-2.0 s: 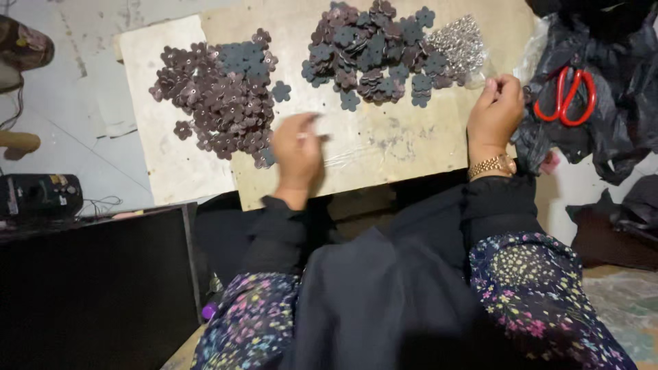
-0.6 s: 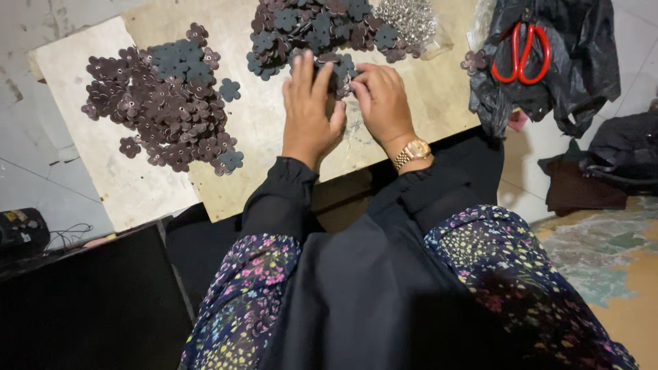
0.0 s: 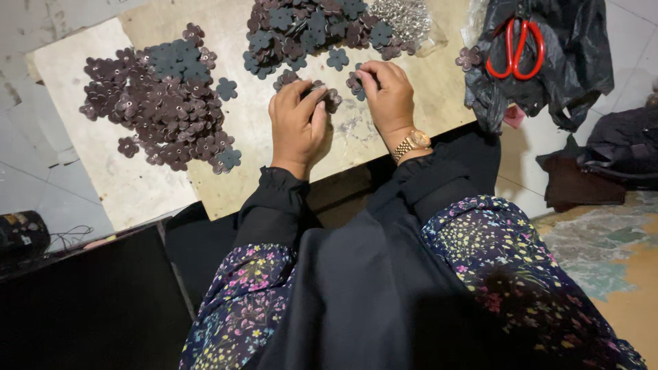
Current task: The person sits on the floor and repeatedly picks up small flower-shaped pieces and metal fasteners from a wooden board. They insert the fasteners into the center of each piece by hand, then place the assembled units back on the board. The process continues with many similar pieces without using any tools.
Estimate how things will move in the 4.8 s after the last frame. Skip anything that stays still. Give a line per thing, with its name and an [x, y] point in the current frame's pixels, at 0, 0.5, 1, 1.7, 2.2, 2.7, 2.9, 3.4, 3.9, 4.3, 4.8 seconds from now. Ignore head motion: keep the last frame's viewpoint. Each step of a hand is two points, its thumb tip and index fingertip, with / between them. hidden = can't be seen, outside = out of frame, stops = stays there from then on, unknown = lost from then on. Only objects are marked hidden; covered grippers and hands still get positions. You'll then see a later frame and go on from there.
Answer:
clear bag of metal fasteners: [403, 18] [403, 18] [403, 18] [403, 18] [403, 18] outside outside outside outside outside outside
brown flower-shaped piece: [317, 90] [274, 49] outside [249, 2] [210, 30] [185, 49] [143, 40] [2, 17] hidden hidden hidden
left hand: [321, 107]/[322, 92] [268, 53]/[275, 46] [268, 13]/[277, 10] [246, 20]/[254, 11] [208, 36]/[211, 28] [187, 56]/[187, 46] [143, 48]/[144, 39] [18, 17]/outside [203, 8]/outside outside outside
right hand: [361, 73]/[366, 70] [329, 40]/[322, 29] [278, 0]/outside [252, 0]/outside outside outside outside outside outside outside outside

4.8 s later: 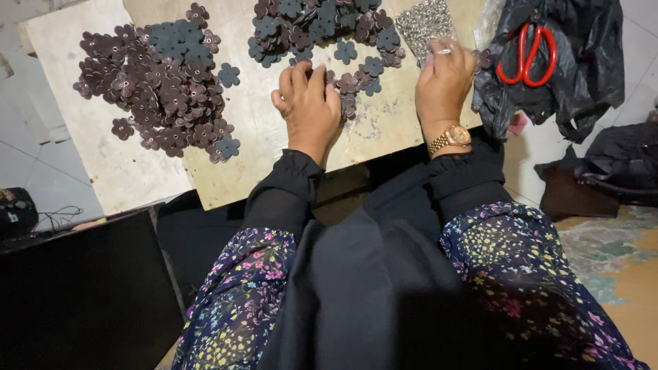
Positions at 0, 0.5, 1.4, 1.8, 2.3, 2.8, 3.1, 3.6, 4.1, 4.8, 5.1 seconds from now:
clear bag of metal fasteners: [426, 26] [434, 22] [476, 35] [476, 35] [476, 35] [476, 35] [476, 35] [476, 35] [476, 35] [418, 33] [420, 36]
brown flower-shaped piece: [321, 76] [327, 77] [334, 102] [336, 107] [340, 101] [338, 100] [332, 102] [322, 105] [309, 120] [208, 119] [153, 132]
left hand: [332, 91]/[323, 70] [327, 83]/[319, 63] [327, 107]/[329, 103] [330, 114]/[337, 111] [333, 108]/[339, 107] [333, 108]/[337, 105] [327, 111]/[331, 106] [315, 114]/[320, 105] [308, 125]/[311, 118] [211, 128]/[208, 116] [167, 126]/[142, 122]
right hand: [430, 58]/[431, 45] [443, 61]/[440, 44] [360, 105]/[364, 103] [347, 113]/[350, 108] [354, 112]/[350, 102] [351, 111]/[349, 103] [345, 111]/[345, 106] [327, 110]/[333, 99] [369, 104]/[365, 93] [431, 61]/[438, 46] [433, 64]/[432, 55]

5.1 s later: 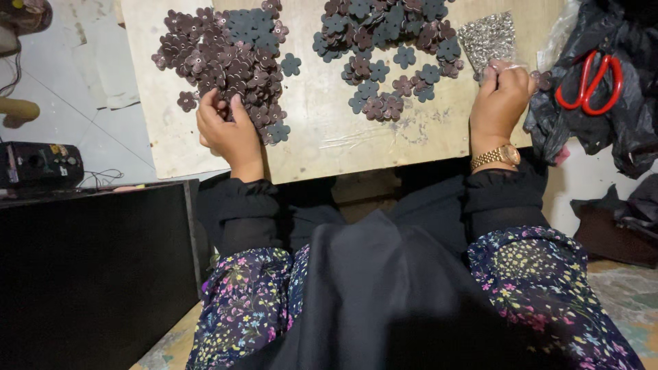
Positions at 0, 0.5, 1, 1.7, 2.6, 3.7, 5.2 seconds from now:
clear bag of metal fasteners: [487, 43] [500, 49] [504, 51] [491, 84] stops
brown flower-shaped piece: hidden hidden [397, 111] [379, 105] [382, 107] [384, 117] [375, 119]
left hand: [236, 97]/[216, 90] [366, 122]/[364, 106] [399, 119]/[397, 111] [372, 109]/[377, 103] [376, 113]/[380, 107] [374, 124]/[380, 117] [366, 125]/[370, 119]
right hand: [489, 75]/[490, 66] [499, 79]/[502, 72] [506, 82]/[510, 74] [393, 114]/[394, 106] [390, 117]/[395, 110] [385, 124]/[391, 122] [379, 127]/[383, 125]

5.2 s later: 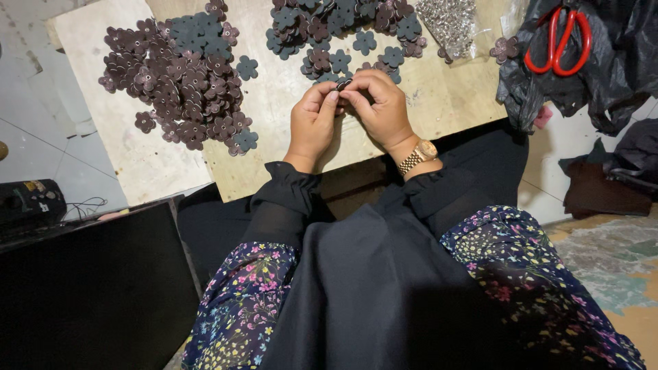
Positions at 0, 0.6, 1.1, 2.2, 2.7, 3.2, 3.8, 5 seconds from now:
clear bag of metal fasteners: [449, 25] [449, 25] [449, 25] [468, 11] [473, 5] [462, 10] [458, 7] [467, 7]
brown flower-shaped piece: [342, 85] [342, 92] [343, 102] hidden hidden hidden hidden hidden
gray-backed brown flower piece: [247, 68] [247, 68] [247, 68] [256, 64] [277, 58] [261, 89] [262, 103] [262, 103]
left hand: [335, 95]/[339, 87] [339, 101]/[340, 91] [336, 106]/[340, 99] [275, 87]/[257, 65] [270, 60]/[271, 62] [254, 84]/[250, 82] [323, 56]/[313, 53] [330, 61]/[322, 41]
right hand: [348, 92]/[351, 90] [348, 93]/[349, 87] [482, 57]/[485, 43] [481, 42]/[485, 38] [480, 41]/[483, 37] [474, 40]/[477, 36] [474, 40]/[481, 33] [474, 60]/[465, 48]

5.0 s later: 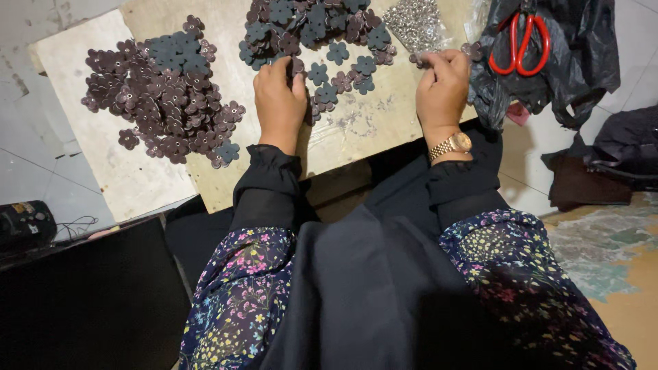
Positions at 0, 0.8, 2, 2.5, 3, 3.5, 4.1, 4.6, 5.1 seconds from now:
clear bag of metal fasteners: [414, 25] [419, 31] [419, 55] stops
brown flower-shaped piece: [295, 68] [306, 98] [310, 123] [312, 123] [313, 124] [317, 122] [322, 123] [325, 125] [308, 128]
left hand: [298, 78]/[288, 60] [300, 104]/[296, 94] [303, 124]/[308, 119] [309, 127]/[311, 123] [306, 127]/[309, 122] [311, 129]/[314, 122] [316, 128]/[321, 123] [319, 129]/[323, 123] [300, 131]/[301, 125]
right hand: [432, 70]/[422, 60] [423, 79]/[414, 70] [317, 127]/[323, 119] [316, 131]/[316, 124] [316, 132]/[319, 127] [321, 128]/[325, 125] [327, 128]/[329, 123] [331, 128]/[330, 121] [422, 91]/[423, 85]

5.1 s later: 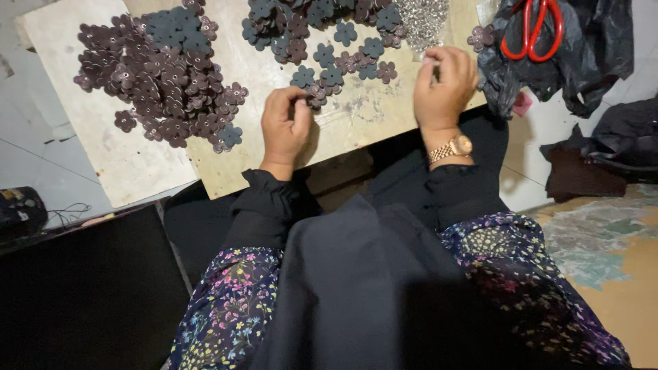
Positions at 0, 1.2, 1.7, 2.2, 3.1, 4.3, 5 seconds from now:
brown flower-shaped piece: hidden [301, 70] [317, 86] stops
left hand: [299, 102]/[301, 94] [301, 75]/[296, 63] [307, 88]/[304, 80] [308, 93]/[308, 87] [307, 95]/[307, 88] [304, 96]/[303, 89] [305, 97]/[302, 86]
right hand: [427, 61]/[428, 54] [432, 49]/[434, 41] [329, 87]/[334, 74] [320, 93]/[323, 85] [321, 95]/[324, 74] [316, 94]/[317, 89] [325, 94]/[319, 85]

